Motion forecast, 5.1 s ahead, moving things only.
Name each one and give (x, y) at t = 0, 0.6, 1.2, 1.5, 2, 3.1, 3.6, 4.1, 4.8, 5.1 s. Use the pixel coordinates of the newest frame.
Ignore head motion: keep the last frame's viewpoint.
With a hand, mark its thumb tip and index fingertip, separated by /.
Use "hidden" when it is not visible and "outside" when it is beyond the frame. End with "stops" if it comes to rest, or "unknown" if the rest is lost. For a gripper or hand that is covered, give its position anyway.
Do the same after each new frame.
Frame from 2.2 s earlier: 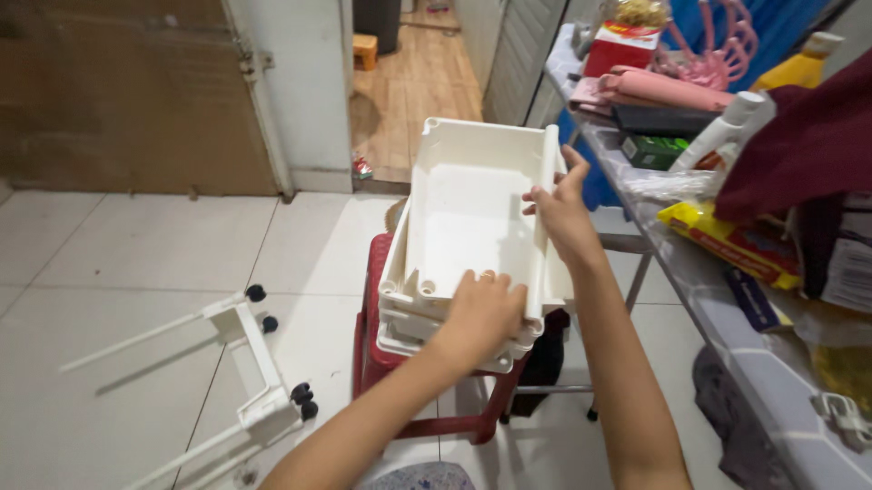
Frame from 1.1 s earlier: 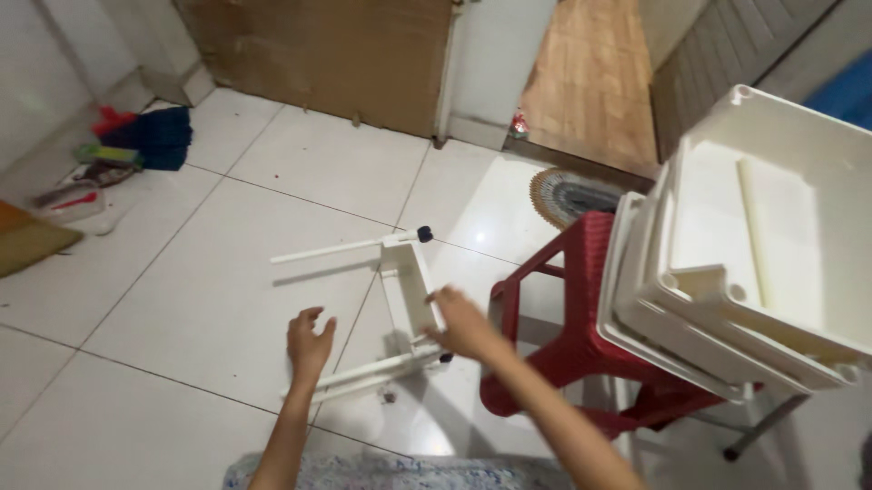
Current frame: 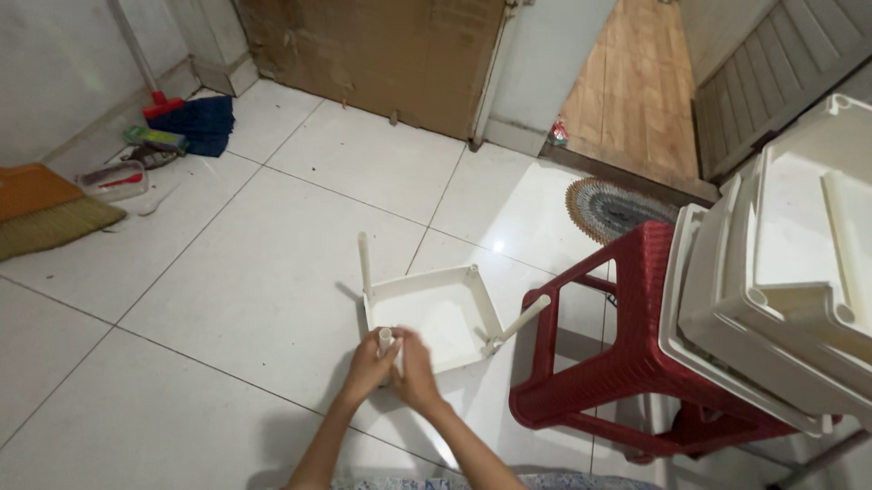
white wheeled cart base with upright poles: (431, 321) (408, 321) (402, 321) (414, 326) (395, 324) (369, 313) stops
white plastic pole: (838, 242) (838, 242) (838, 242) (820, 244) (863, 135) (477, 301) (449, 295) (454, 293) (446, 293) (456, 295)
left hand: (401, 340)/(397, 330) (356, 320)/(337, 327) (498, 338)/(477, 315) (500, 327)/(490, 326) (460, 337)/(459, 352) (398, 349)/(392, 364) stops
right hand: (397, 363)/(401, 339) (488, 325)/(502, 311) (841, 277)/(869, 262) (821, 290)/(846, 303) (784, 232)/(765, 232) (453, 297)/(454, 305) (438, 300)/(441, 302) (439, 295)/(440, 304) (436, 268)/(451, 283) (454, 273)/(461, 290)

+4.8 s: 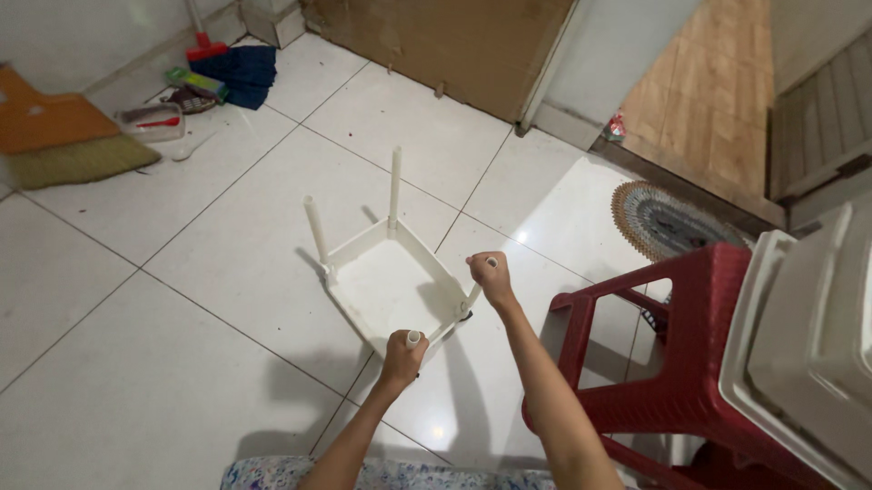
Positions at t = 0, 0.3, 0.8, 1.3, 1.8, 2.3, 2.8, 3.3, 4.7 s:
white wheeled cart base with upright poles: (394, 289) (393, 289) (395, 287) (397, 294) (393, 300) (407, 307) (525, 254) outside outside
white plastic pole: (478, 287) (488, 290) (487, 281) (483, 293) (483, 285) (505, 287) (770, 232) hidden hidden
left hand: (422, 341)/(413, 355) (421, 342)/(413, 357) (424, 344)/(414, 359) (429, 346)/(419, 361) (438, 348)/(432, 359) (472, 361)/(463, 372) (432, 322)/(413, 304) outside outside
right hand: (472, 260)/(485, 278) (489, 268)/(494, 287) (486, 265)/(492, 285) (481, 263)/(488, 283) (473, 269)/(474, 287) (454, 322)/(463, 324) (645, 320)/(613, 319) outside unknown

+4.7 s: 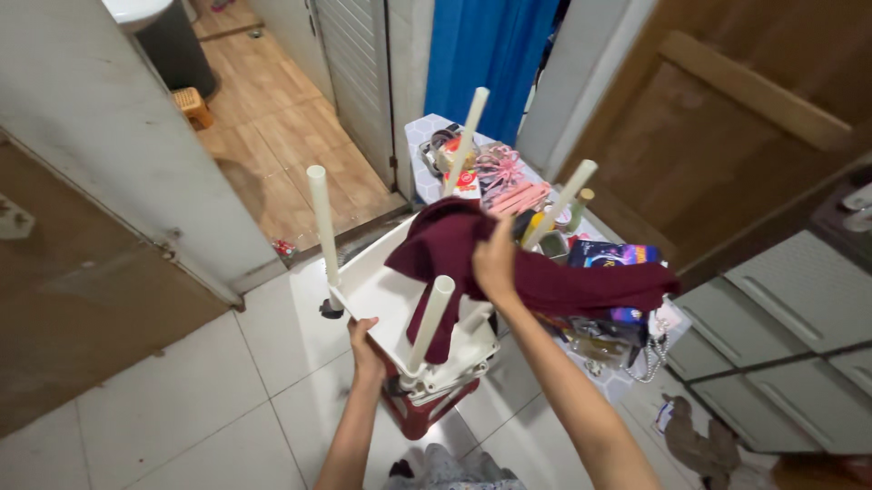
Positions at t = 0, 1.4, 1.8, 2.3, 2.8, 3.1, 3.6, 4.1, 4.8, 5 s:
white wheeled cart base with upright poles: (395, 299) (419, 259) (380, 257) (371, 256) (382, 269) (426, 284) (417, 266) (371, 267) (385, 262) (374, 267)
white plastic pole: (465, 143) (474, 107) (447, 90) (424, 121) (465, 102) (526, 109) (505, 128) (393, 106) stops
maroon cloth: (497, 265) (446, 324) (475, 297) (431, 329) (457, 284) (432, 254) (389, 311) (399, 359) (602, 266) (596, 274)
left hand: (372, 322)/(365, 306) (360, 308)/(368, 292) (334, 298)/(317, 278) (345, 296)/(317, 285) (322, 314)/(323, 295) (361, 315)/(349, 287) (347, 313)/(340, 292) (320, 321)/(320, 301) (329, 316)/(340, 281) (318, 316)/(329, 285)
right hand: (481, 232)/(494, 209) (418, 343)/(421, 336) (491, 295)/(470, 292) (427, 323)/(418, 314) (469, 265)/(473, 244) (412, 228)/(404, 203) (404, 299)/(379, 277) (429, 350)/(423, 319) (634, 262)/(655, 238) (597, 300)/(614, 266)

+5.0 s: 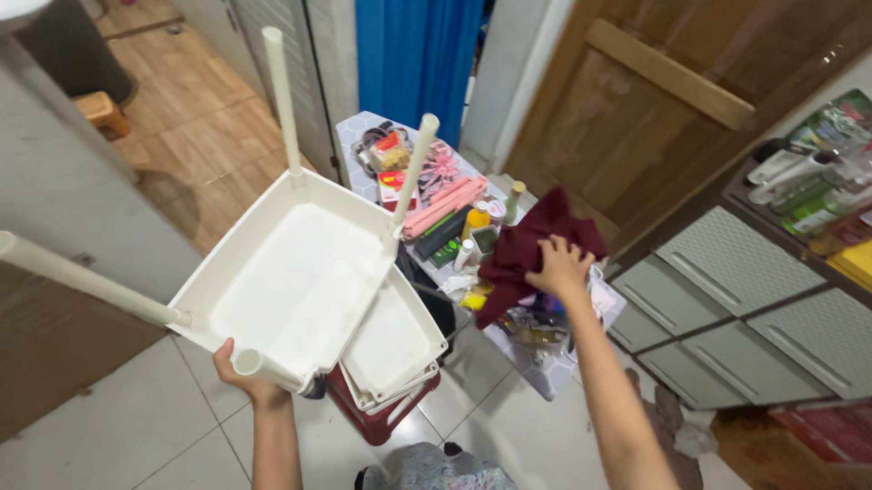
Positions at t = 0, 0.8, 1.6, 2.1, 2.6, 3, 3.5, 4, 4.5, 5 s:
white wheeled cart base with upright poles: (289, 279) (203, 343) (256, 342) (344, 349) (552, 489) outside outside outside outside outside
white plastic pole: (283, 102) (142, 167) (246, 175) (214, 231) (570, 347) outside outside outside outside outside
maroon cloth: (535, 252) (549, 240) stops
left hand: (226, 342)/(239, 306) (104, 431)/(120, 395) (151, 400)/(178, 364) (227, 342)/(260, 332) (471, 489)/(504, 467) outside outside/(593, 487) outside/(537, 482) (531, 486)/(522, 486) (450, 384)/(449, 373)
right hand: (530, 279)/(542, 244) (428, 277)/(441, 256) (334, 255)/(334, 253) (545, 279)/(530, 327) outside outside outside outside outside (614, 454)/(590, 461)

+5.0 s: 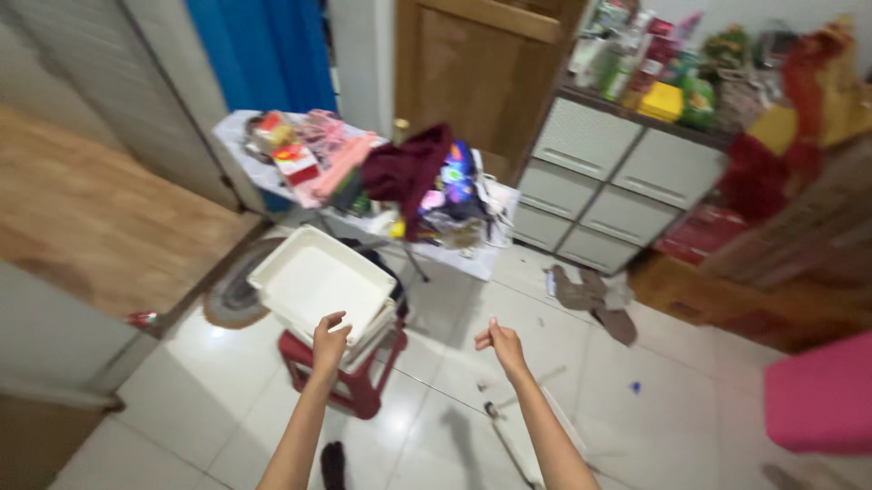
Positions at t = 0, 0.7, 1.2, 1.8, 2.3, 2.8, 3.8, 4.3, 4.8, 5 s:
white plastic shelf tray: (322, 283) (340, 304) (341, 304) (401, 287) (409, 279) (406, 273) (489, 312) (594, 469) outside (602, 468)
left hand: (347, 325)/(346, 319) (224, 304)/(227, 303) (237, 284)/(233, 279) (309, 251)/(307, 223) (302, 270)/(286, 218) (256, 244)/(261, 245) (349, 311)/(353, 283) (510, 382)/(515, 371) (541, 428)/(541, 436) (544, 407)/(538, 428)
right hand: (488, 322)/(476, 337) (367, 321)/(383, 317) (380, 308)/(387, 316) (454, 305)/(464, 299) (469, 288)/(483, 273) (464, 286)/(474, 272) (548, 360)/(569, 352) outside outside outside

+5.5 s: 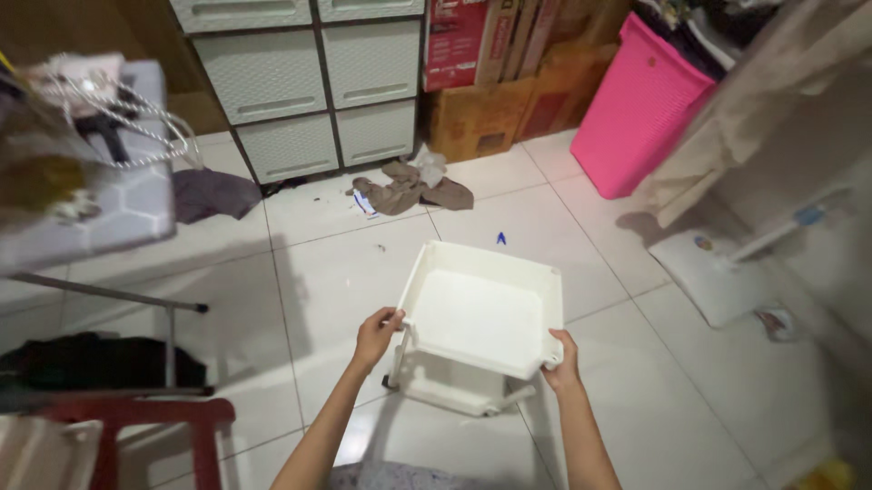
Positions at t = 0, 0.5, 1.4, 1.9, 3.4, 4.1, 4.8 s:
left hand: (400, 313)/(402, 315) (394, 345)/(394, 328) (399, 325)/(404, 315) (409, 332)/(402, 312) (524, 379)/(517, 363) (397, 340)/(375, 329) (518, 380)/(536, 357)
right hand: (556, 326)/(542, 323) (566, 333)/(556, 326) (564, 328)/(553, 322) (567, 331)/(555, 326) (551, 329)/(540, 312) (575, 344)/(547, 331) (558, 365)/(537, 354)

